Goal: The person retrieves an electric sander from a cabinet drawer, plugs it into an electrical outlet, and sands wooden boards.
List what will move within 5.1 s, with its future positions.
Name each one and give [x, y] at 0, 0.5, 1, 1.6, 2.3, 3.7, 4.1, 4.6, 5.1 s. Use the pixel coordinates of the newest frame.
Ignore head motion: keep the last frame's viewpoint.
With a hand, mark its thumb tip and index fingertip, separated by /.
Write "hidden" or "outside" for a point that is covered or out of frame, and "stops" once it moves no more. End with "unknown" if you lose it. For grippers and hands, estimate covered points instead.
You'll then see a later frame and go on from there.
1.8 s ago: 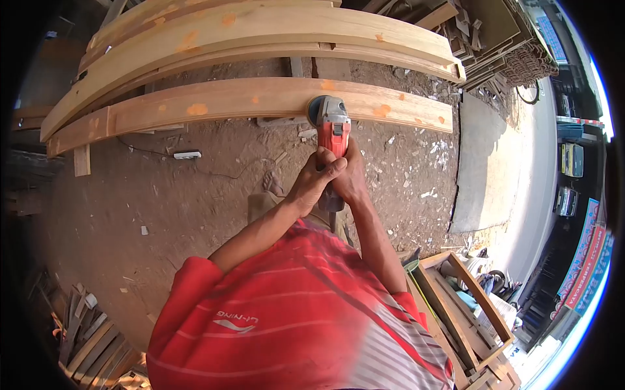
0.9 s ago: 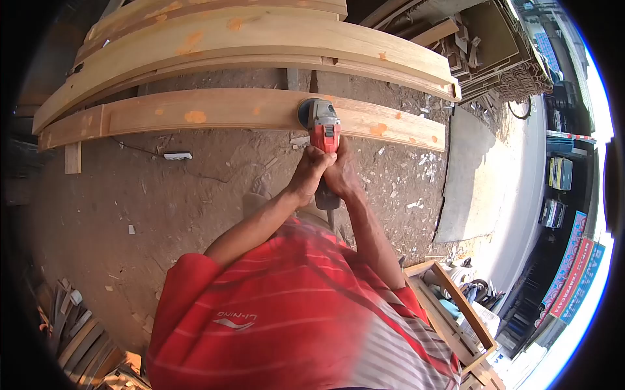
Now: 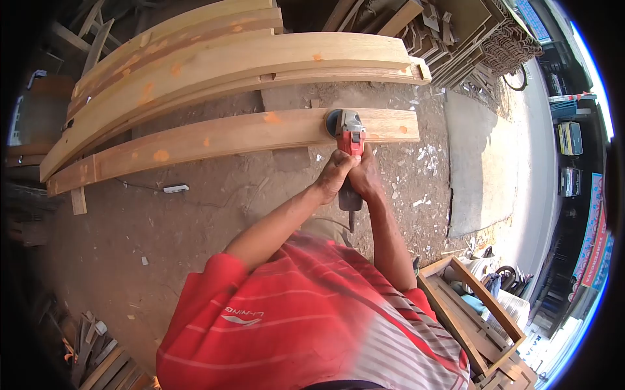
red and grey corded disc sander: [350, 146] [298, 150] [387, 149] [423, 136] [429, 138] [346, 148] [299, 153] [401, 151] [383, 139]
left hand: [360, 158]/[362, 156] [303, 163]/[306, 162] [391, 156]/[395, 150] [431, 141]/[428, 141] [435, 144]/[435, 149] [351, 159]/[353, 158] [304, 165]/[312, 166] [408, 163]/[411, 161] [251, 155]/[233, 142]
right hand: [341, 154]/[355, 148] [284, 158]/[307, 144] [378, 152]/[384, 147] [417, 135]/[418, 133] [423, 136]/[422, 137] [333, 157]/[349, 151] [287, 167]/[310, 157] [390, 155]/[398, 151] [371, 143]/[378, 143]

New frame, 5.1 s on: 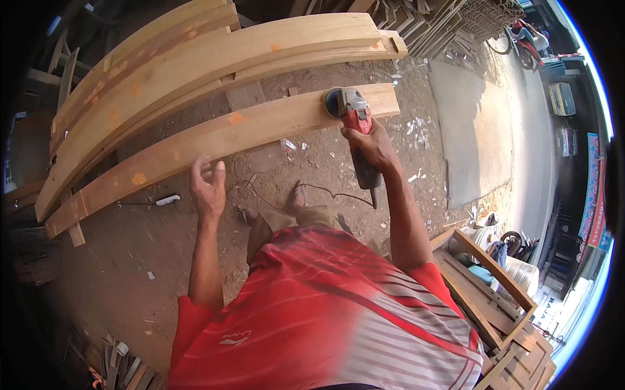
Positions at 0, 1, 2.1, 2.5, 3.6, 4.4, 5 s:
red and grey corded disc sander: [358, 126] [355, 123] [205, 162] [124, 198] [241, 162] [151, 204] [155, 198]
left hand: [221, 165]/[202, 154] [162, 176]/[131, 174] [197, 175]/[215, 157] [120, 206]/[128, 194] [242, 174]/[258, 167] [148, 216]/[156, 214] [151, 207]/[160, 207]
right hand: [345, 132]/[354, 130] [344, 123]/[351, 125] [193, 165]/[216, 161] [119, 210]/[140, 194] [227, 163]/[243, 159] [143, 214]/[161, 200] [145, 208]/[169, 195]

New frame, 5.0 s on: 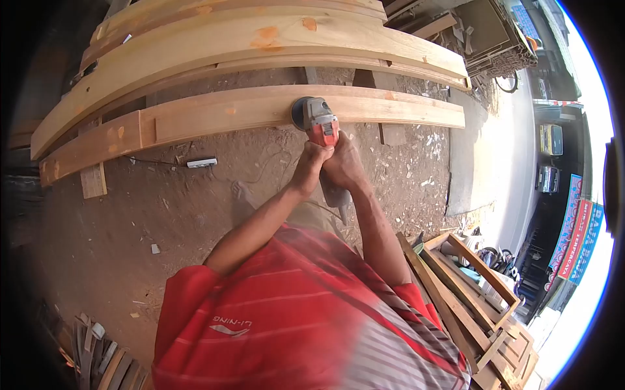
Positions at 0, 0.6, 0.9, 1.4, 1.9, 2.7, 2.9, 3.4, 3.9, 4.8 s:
red and grey corded disc sander: [324, 137] [420, 138] [358, 131] [404, 129] [435, 131] [463, 134] [444, 128] [286, 127] [243, 126] [163, 142]
left hand: [328, 146]/[332, 149] [363, 147]/[352, 133] [210, 143]/[187, 97] [196, 139]/[180, 97] [193, 141]/[180, 97] [195, 141]/[177, 99] [199, 140]/[177, 100] [232, 175]/[223, 143] [238, 138]/[256, 123] [151, 157]/[174, 137]
right hand: [309, 145]/[328, 141] [416, 135]/[413, 137] [348, 135]/[357, 135] [394, 129]/[398, 132] [430, 129]/[428, 129] [462, 126]/[459, 130] [440, 124]/[441, 126] [266, 129]/[290, 129] [230, 127]/[249, 123] [151, 146]/[179, 140]

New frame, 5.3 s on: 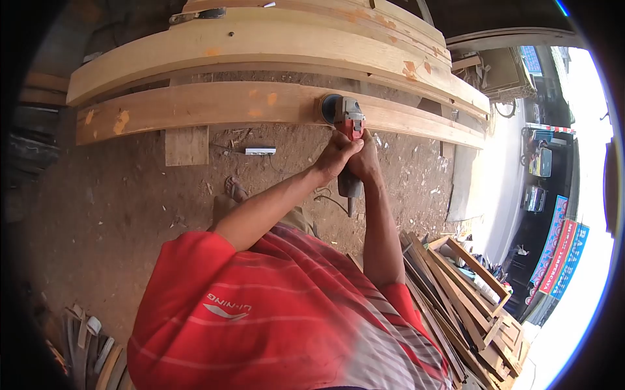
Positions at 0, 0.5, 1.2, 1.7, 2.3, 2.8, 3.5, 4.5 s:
red and grey corded disc sander: [351, 133] [364, 141] [426, 136] [355, 125] [440, 139] [440, 137] [395, 132] [471, 151]
left hand: [361, 143]/[362, 138] [375, 150]/[374, 146] [359, 149]/[350, 139] [236, 125]/[222, 73] [234, 128]/[222, 78] stops
right hand: [335, 136]/[347, 131] [352, 142]/[362, 140] [421, 130]/[419, 134] [348, 130]/[360, 134] [438, 134]/[433, 144] [439, 134]/[434, 139] [390, 133]/[392, 138] [472, 147]/[469, 152]

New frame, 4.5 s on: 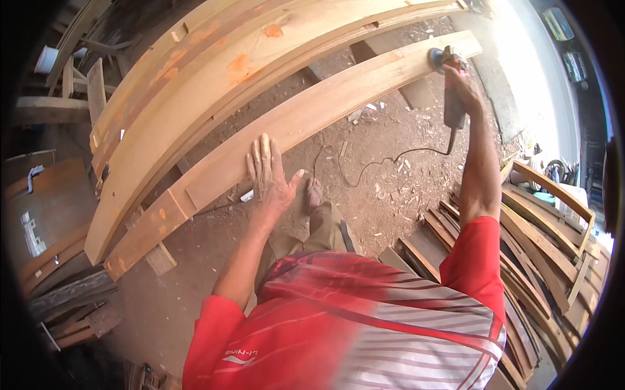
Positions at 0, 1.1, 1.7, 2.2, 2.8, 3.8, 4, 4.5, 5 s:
red and grey corded disc sander: [453, 74] [184, 248] [164, 226] [164, 249] [163, 257] [142, 249] [158, 232] [136, 256] [117, 280]
right hand: [448, 69]/[454, 77] [181, 257]/[201, 240] [158, 241]/[171, 223] [163, 262]/[173, 242] [162, 264]/[174, 248] [135, 256]/[152, 246] [150, 239]/[163, 226] [133, 263]/[147, 252] [118, 288]/[125, 278]

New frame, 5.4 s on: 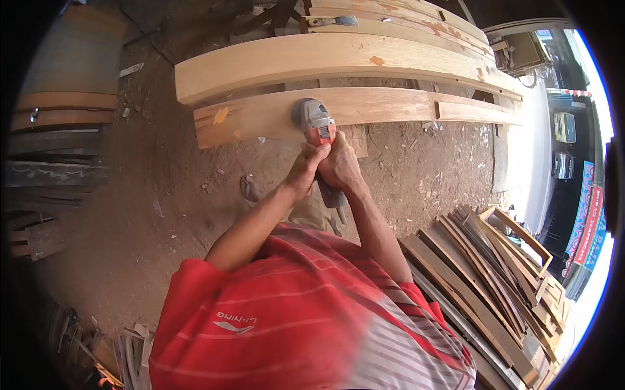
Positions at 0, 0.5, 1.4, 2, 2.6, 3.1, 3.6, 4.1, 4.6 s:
red and grey corded disc sander: [320, 137] [393, 137] [436, 127] [381, 127] [254, 128] [221, 142] [224, 154] [276, 160] [314, 154]
left hand: [324, 146]/[333, 146] [368, 146]/[368, 151] [203, 116]/[195, 118] [206, 118]/[201, 119] [185, 213]/[200, 214] [185, 210]/[199, 213] [183, 210]/[197, 213] [182, 235]/[192, 243] [173, 243]/[181, 248]
right hand: [305, 148]/[330, 145] [383, 136]/[395, 143] [430, 122]/[429, 128] [370, 127]/[379, 128] [230, 137]/[257, 135] [211, 149]/[232, 143] [207, 165]/[234, 158] [251, 163]/[278, 155] [297, 156]/[313, 152]

